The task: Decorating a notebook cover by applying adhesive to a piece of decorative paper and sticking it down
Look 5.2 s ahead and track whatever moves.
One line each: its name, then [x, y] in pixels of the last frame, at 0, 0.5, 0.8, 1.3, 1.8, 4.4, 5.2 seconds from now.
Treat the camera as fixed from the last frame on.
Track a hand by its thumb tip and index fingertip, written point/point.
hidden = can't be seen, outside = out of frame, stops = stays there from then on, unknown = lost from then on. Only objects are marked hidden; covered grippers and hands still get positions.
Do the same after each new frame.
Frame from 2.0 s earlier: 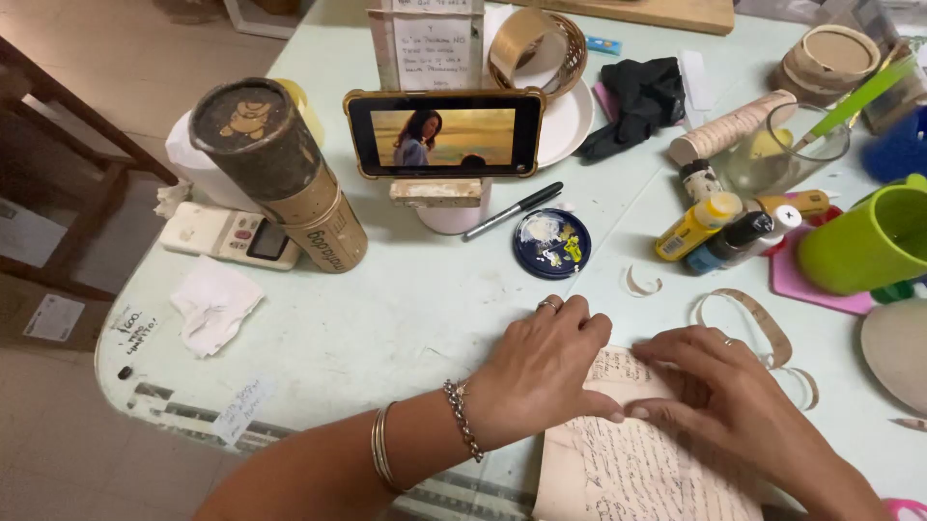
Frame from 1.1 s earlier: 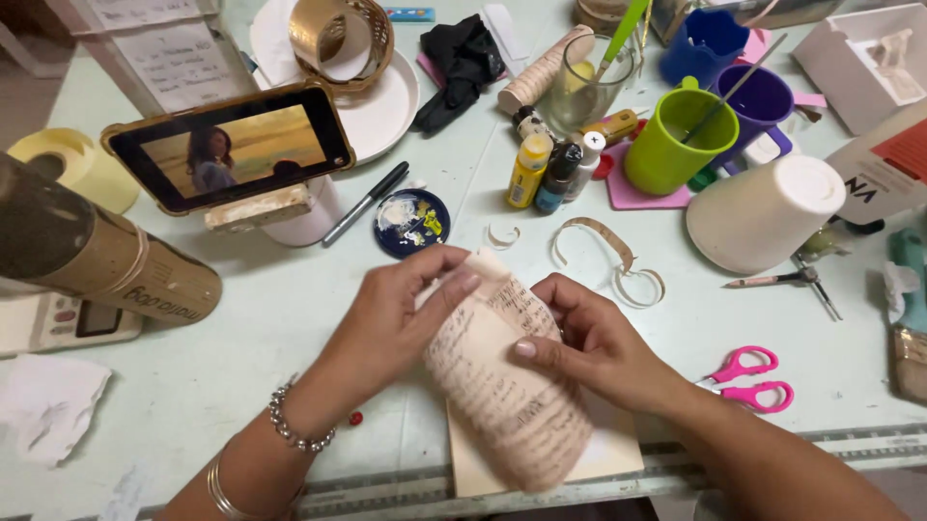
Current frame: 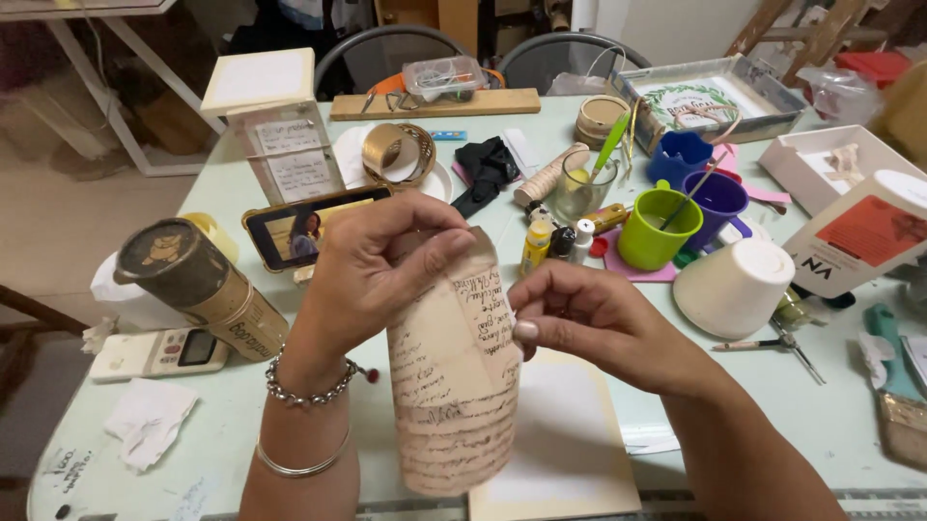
decorative paper with handwriting print: [453, 365] [451, 363] [437, 365] [430, 372] [430, 374] [430, 357] [554, 411]
left hand: [464, 238]/[460, 241] [494, 300]/[478, 261] [497, 298]/[485, 276] [497, 306]/[481, 287] [498, 305]/[489, 282] [443, 248]/[416, 232] [525, 344]/[529, 312]
right hand: [528, 330]/[512, 314] [512, 333]/[520, 336] [512, 340]/[524, 341] [512, 342]/[519, 338] [515, 334]/[527, 334] [694, 263]/[699, 268] [603, 435]/[611, 428]

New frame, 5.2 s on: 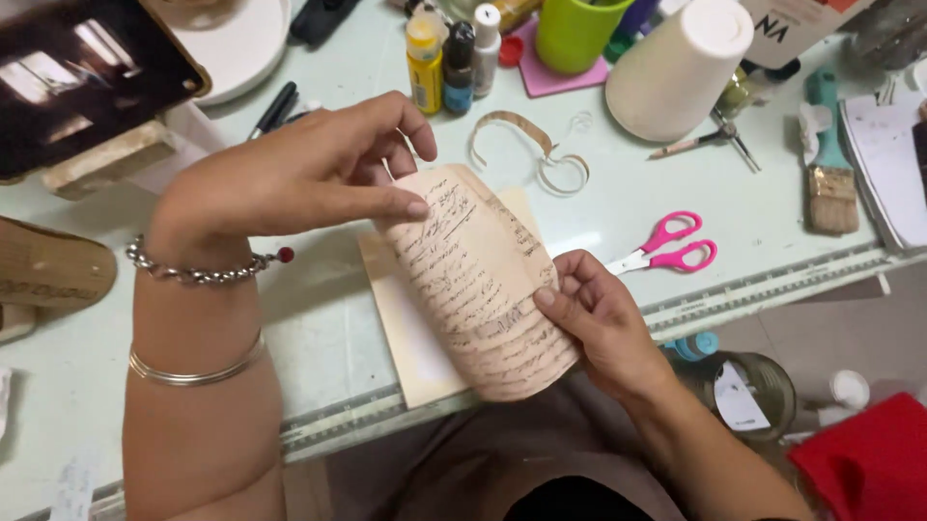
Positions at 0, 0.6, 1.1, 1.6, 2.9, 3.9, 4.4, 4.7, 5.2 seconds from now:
decorative paper with handwriting print: [479, 284] [475, 279] [471, 282] [466, 283] [467, 298] [454, 318] [449, 314] [442, 313] [438, 315]
cream notebook cover board: [452, 297] [452, 297] [452, 297] [452, 297] [452, 297] [452, 322] [442, 316] stops
left hand: [422, 213]/[423, 165] [436, 216]/[444, 215] [430, 243]/[442, 216] [429, 234]/[429, 210] [437, 243]/[440, 216] [387, 344]/[372, 303] [529, 353]/[502, 260] [515, 379]/[500, 273] [512, 390]/[511, 265]
right hand: [540, 292]/[548, 281] [548, 307]/[548, 283] [486, 387]/[465, 369] [461, 399]/[444, 375] [459, 412]/[437, 402] [534, 289]/[560, 226] [517, 245]/[523, 199] [515, 231]/[513, 211] [514, 230]/[514, 213]

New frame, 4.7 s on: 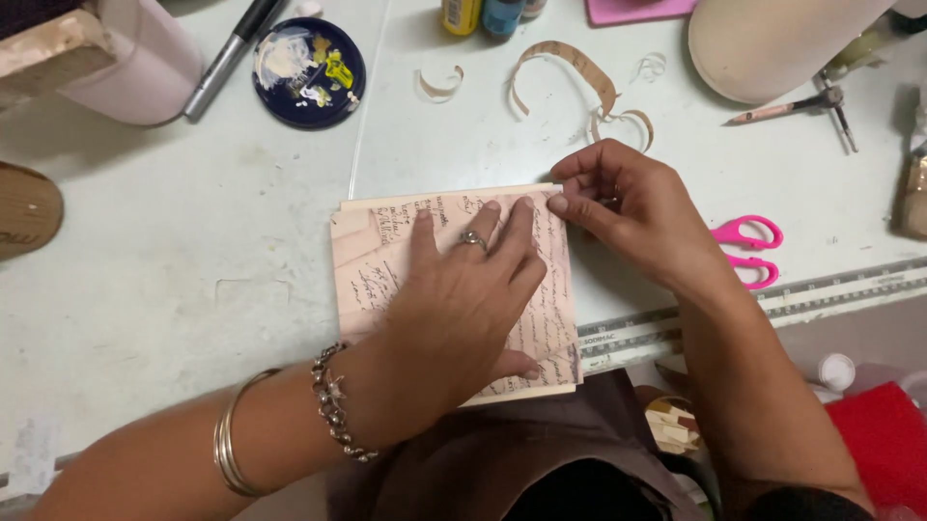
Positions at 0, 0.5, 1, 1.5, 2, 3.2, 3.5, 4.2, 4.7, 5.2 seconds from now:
long torn paper strip: hidden hidden hidden hidden hidden [555, 222] [558, 214] [564, 238] [571, 245] [572, 259]
left hand: [532, 377]/[530, 257] [528, 389]/[545, 249] [563, 331]/[536, 266] [561, 334]/[533, 267] [556, 335]/[536, 265] stops
right hand: [554, 207]/[553, 182] [553, 207]/[556, 185] [563, 201]/[563, 169] [556, 198]/[557, 170] [560, 198]/[562, 179] [564, 228]/[567, 215] [567, 221]/[574, 221] [571, 242]/[573, 225] [585, 245]/[576, 244] [587, 258]/[581, 248]

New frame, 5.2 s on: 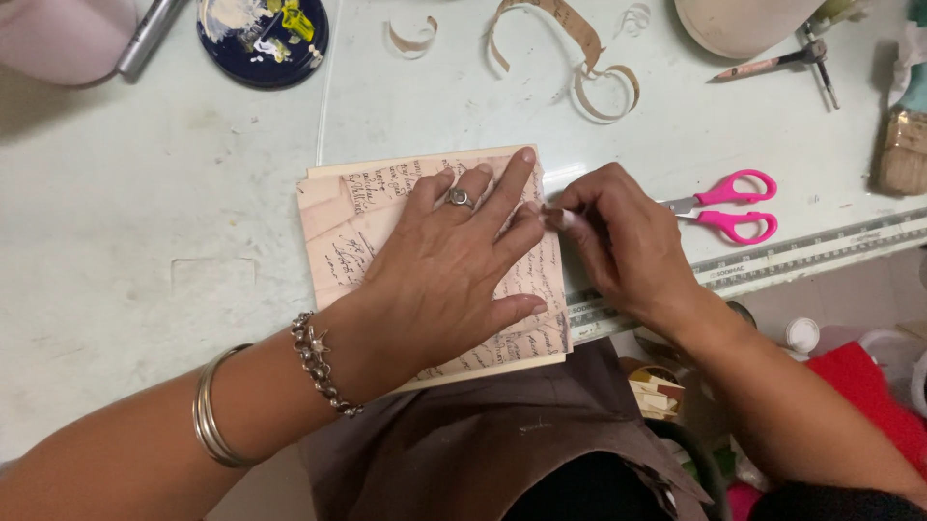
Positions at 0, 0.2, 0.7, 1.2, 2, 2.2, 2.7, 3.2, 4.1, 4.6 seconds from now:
long torn paper strip: [558, 216] [559, 213] [550, 205] [552, 205] [564, 212] [560, 198] [537, 232] [563, 257] [564, 244] [597, 259]
left hand: [543, 304]/[528, 219] [541, 306]/[527, 220] [542, 306]/[523, 224] [543, 304]/[535, 219] [528, 328]/[535, 209] [529, 330]/[535, 210] [524, 342]/[535, 213] stops
right hand: [573, 214]/[567, 203] [556, 211]/[559, 198] [556, 209]/[560, 211] [552, 222]/[558, 209] [555, 239]/[564, 217] [558, 233]/[568, 233] [559, 235]/[562, 234] [563, 247]/[561, 233] [564, 260]/[566, 257] [561, 279]/[566, 261]

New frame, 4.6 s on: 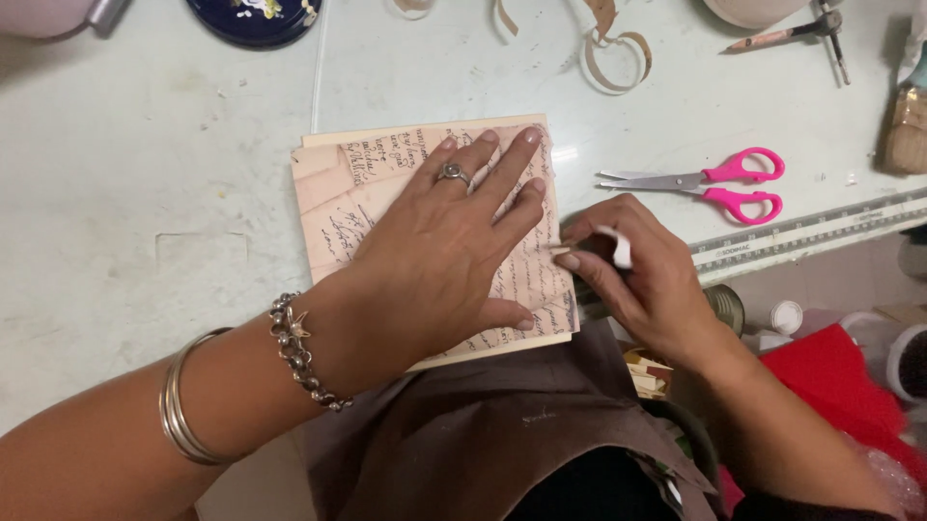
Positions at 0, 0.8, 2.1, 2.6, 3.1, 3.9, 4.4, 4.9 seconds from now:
long torn paper strip: [605, 236] [625, 296] [662, 442] [599, 153] stops
right hand: [568, 256]/[573, 238] [583, 281]/[581, 279] [633, 418]/[622, 415] [631, 269]/[635, 248] [574, 280]/[588, 294] [565, 270]/[574, 280] [566, 272]/[575, 273] [571, 282]/[576, 279]

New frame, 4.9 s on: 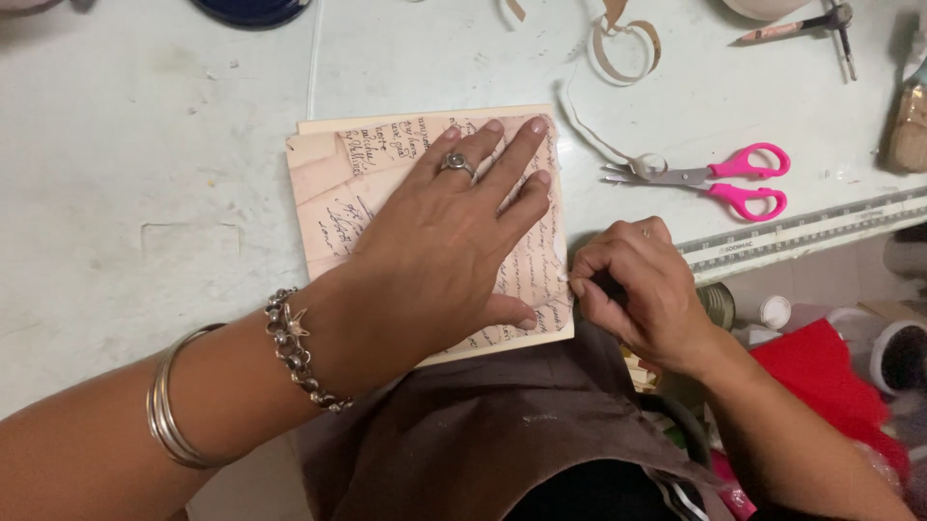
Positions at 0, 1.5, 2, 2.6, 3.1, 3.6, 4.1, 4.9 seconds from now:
small torn paper scrap: [568, 278] [681, 313] [628, 208] [628, 208] [628, 208] [628, 208] hidden hidden
left hand: [537, 321]/[545, 181] [536, 324]/[544, 185] [505, 310]/[542, 179] [409, 195]/[354, 101] [366, 175]/[290, 117] [344, 153]/[296, 112] [338, 156]/[294, 111] [341, 209]/[272, 129]
right hand: [575, 279]/[580, 276] [644, 300]/[650, 309] [522, 350]/[519, 316] [525, 345]/[516, 317] [524, 348]/[511, 319] [502, 289]/[515, 232] [500, 293]/[516, 189] [537, 310]/[513, 182]

